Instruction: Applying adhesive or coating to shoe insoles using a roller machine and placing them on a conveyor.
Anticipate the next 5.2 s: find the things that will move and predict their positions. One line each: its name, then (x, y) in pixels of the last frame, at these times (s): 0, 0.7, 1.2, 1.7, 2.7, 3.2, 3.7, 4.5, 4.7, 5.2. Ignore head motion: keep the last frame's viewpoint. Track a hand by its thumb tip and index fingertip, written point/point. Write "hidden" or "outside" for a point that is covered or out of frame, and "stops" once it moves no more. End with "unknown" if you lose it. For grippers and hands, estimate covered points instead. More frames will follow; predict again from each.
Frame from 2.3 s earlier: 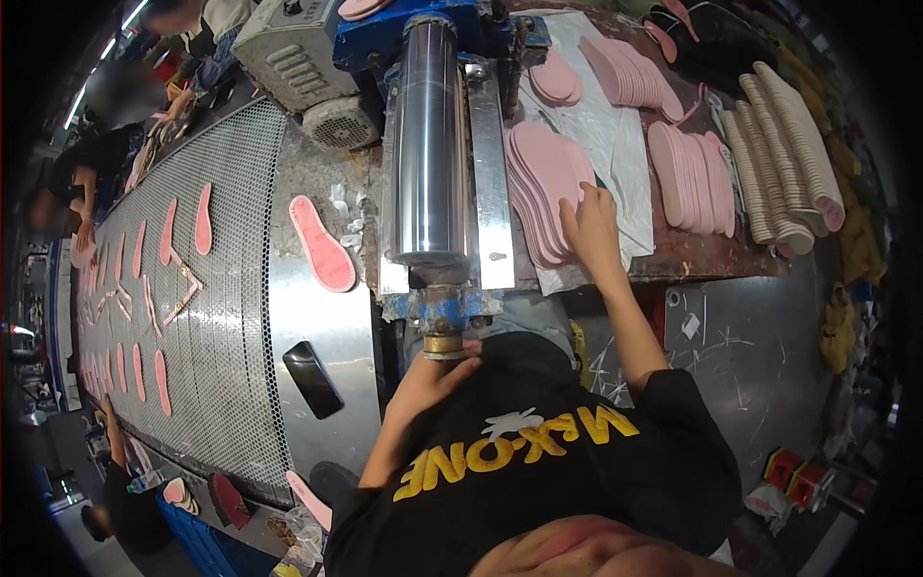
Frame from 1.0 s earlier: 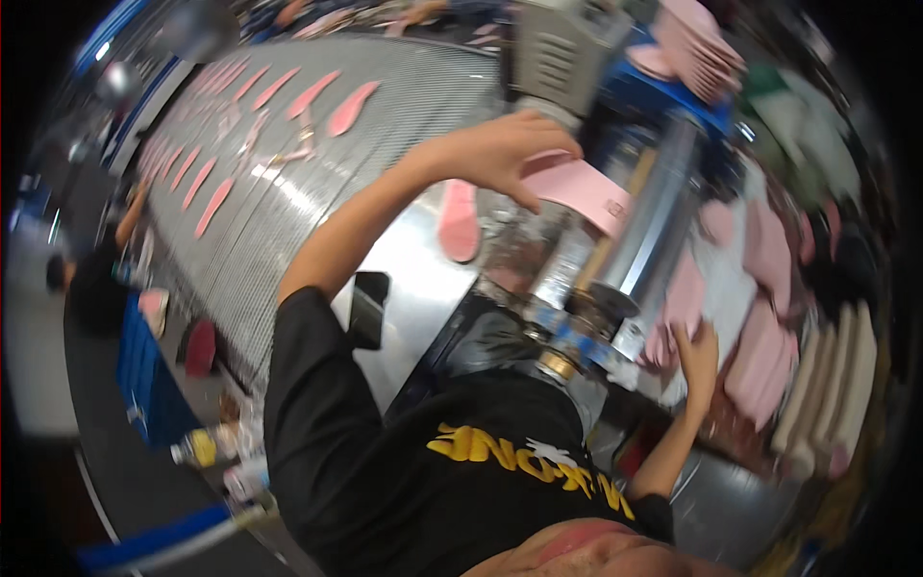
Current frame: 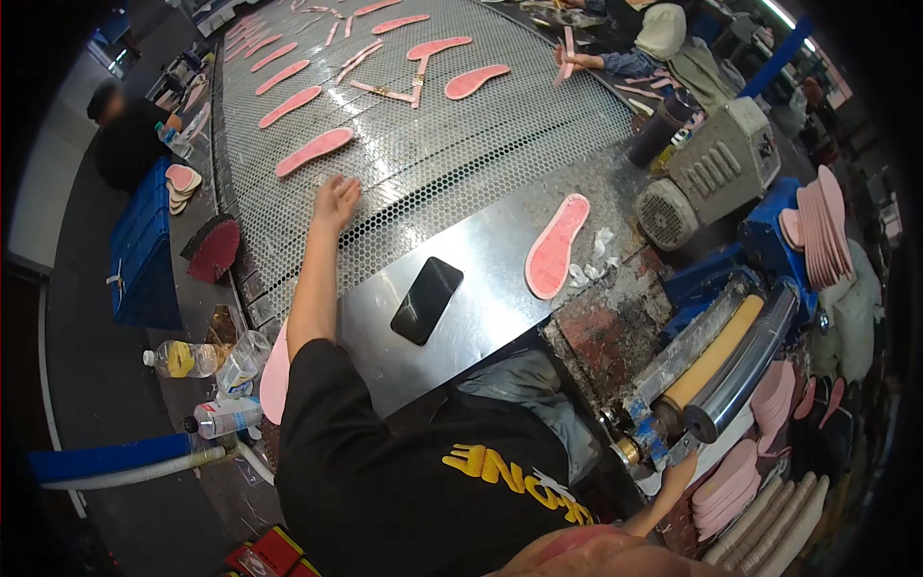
pink insole: hidden (758, 410) (714, 309) (428, 216) (342, 202) stops
pink insole: hidden hidden (821, 197) (829, 196) (730, 343) (663, 232) (468, 209) (514, 99) stops
pink insole: hidden hidden hidden hidden hidden hidden hidden (692, 414) (693, 415) (714, 437)
left hand: (337, 173)/(343, 175) (681, 346)/(723, 311) (646, 286)/(688, 258) (409, 213)/(420, 211) (702, 329)/(746, 293) (620, 229)/(653, 208) (426, 185)/(451, 198) (505, 204)/(509, 210) (543, 249)/(546, 251) (654, 299)/(672, 284)
right hand: (673, 448)/(680, 439) (730, 447)/(758, 415) (841, 254)/(855, 261) (843, 238)/(841, 249) (777, 413)/(777, 395) (724, 405)/(726, 389) (697, 418)/(693, 410) (655, 445)/(671, 451) (660, 442)/(678, 448) (731, 494)/(739, 479)

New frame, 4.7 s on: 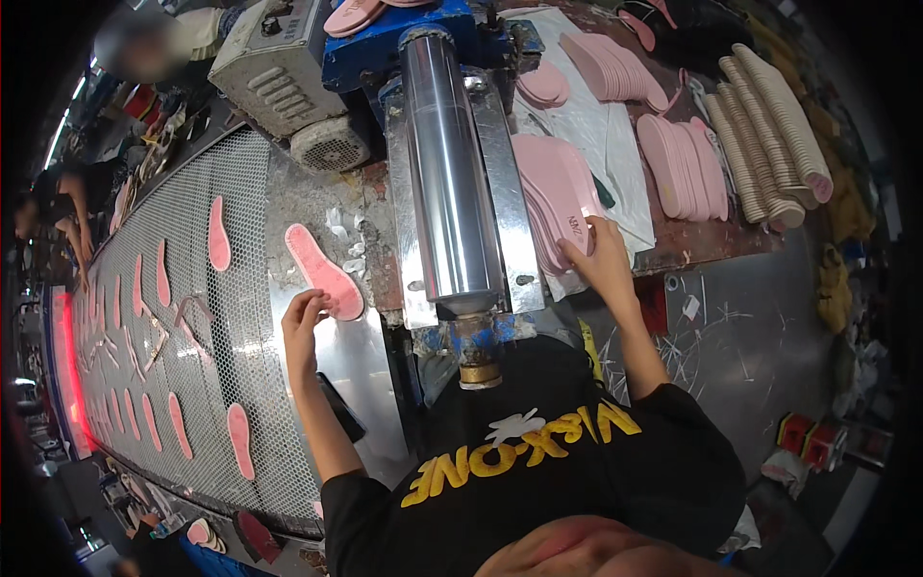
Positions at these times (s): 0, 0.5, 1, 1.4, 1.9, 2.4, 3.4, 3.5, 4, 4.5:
pink insole: (557, 193) (610, 171) (438, 211) (289, 294) (262, 447) (260, 461) stops
left hand: (315, 297)/(321, 292) (358, 242)/(356, 208) (386, 243)/(366, 159) (326, 294)/(323, 251) (281, 433)/(286, 420) (245, 422)/(250, 422) (273, 357)/(256, 347) (281, 317)/(264, 301) (339, 231)/(328, 208) (329, 250)/(322, 229)
right hand: (569, 243)/(592, 220) (679, 187)/(668, 166) (566, 203)/(536, 190) (593, 209)/(577, 209) (579, 195)/(570, 200) (614, 163)/(602, 166) outside outside outside outside

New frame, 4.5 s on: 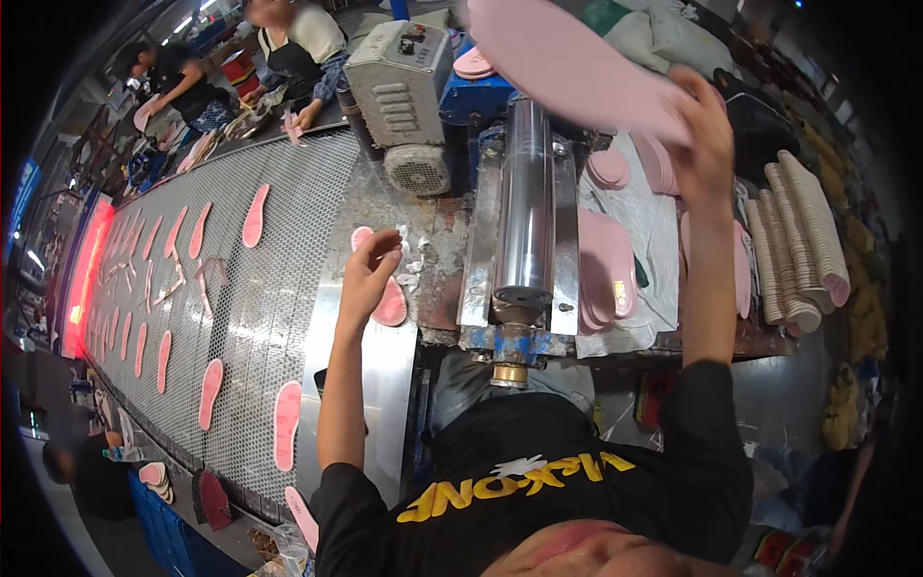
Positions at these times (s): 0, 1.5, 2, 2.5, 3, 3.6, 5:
pink insole: (580, 69) (276, 329) (279, 235) (271, 228) stops
pink insole: hidden hidden hidden hidden (630, 263) (571, 226) (366, 290)
left hand: (398, 252)/(397, 232) (251, 339)/(276, 331) (246, 264)/(273, 258) (334, 299)/(341, 305) (344, 302)/(349, 302) (473, 258)/(486, 187) (398, 307)/(373, 276)
right hand: (682, 94)/(667, 79) (621, 263)/(610, 261) (656, 295)/(648, 294) (615, 313)/(626, 295) (684, 285)/(678, 277) (650, 226)/(633, 221) (631, 276)/(616, 283)

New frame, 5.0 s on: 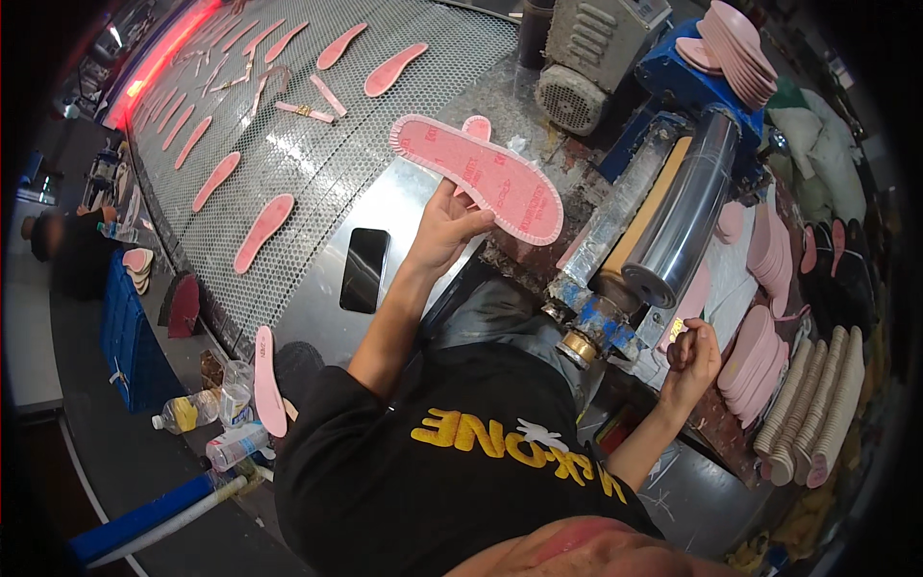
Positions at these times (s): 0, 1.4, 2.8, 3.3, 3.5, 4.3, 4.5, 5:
pink insole: (479, 176) (294, 237) hidden hidden (299, 263) stops
pink insole: hidden hidden (725, 256) (625, 173) (568, 150) (344, 156) (329, 164) (431, 88)
left hand: (491, 211)/(480, 167) (283, 231)/(279, 232) (499, 164)/(517, 124) (553, 138)/(633, 108) (490, 151)/(558, 101) (308, 164)/(334, 169) (297, 178)/(311, 183) (394, 90)/(399, 99)
right hand: (705, 328)/(689, 323) (811, 167)/(816, 148) (794, 284)/(787, 272) (701, 254)/(685, 244) (712, 271)/(695, 263) (698, 274)/(688, 273) (700, 296)/(689, 295) (696, 348)/(686, 348)

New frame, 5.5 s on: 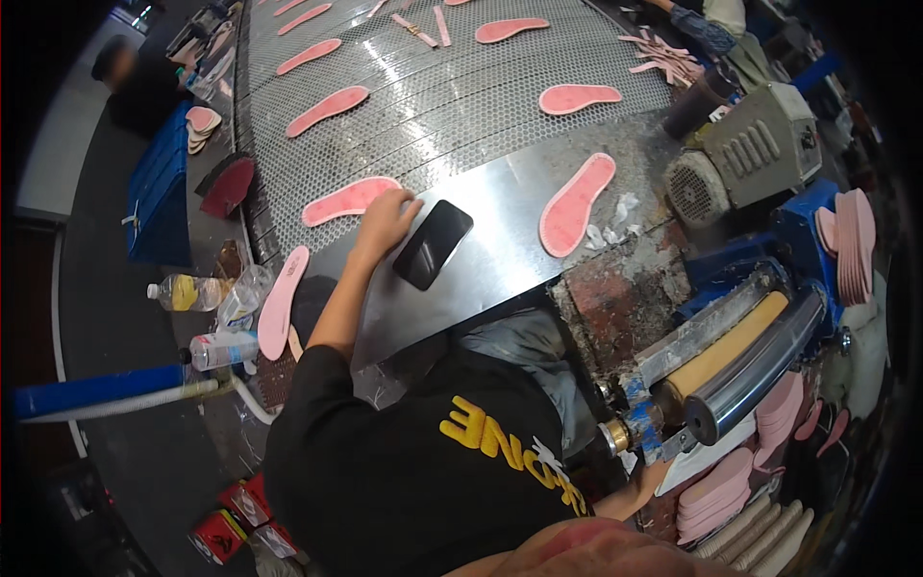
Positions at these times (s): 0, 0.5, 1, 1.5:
left hand: (422, 201)/(415, 194) (388, 209)/(377, 201) (384, 203)/(370, 195) (377, 199)/(365, 193)
right hand: (652, 434)/(668, 421) (651, 440)/(646, 438) (677, 463)/(685, 467) (655, 420)/(679, 432)

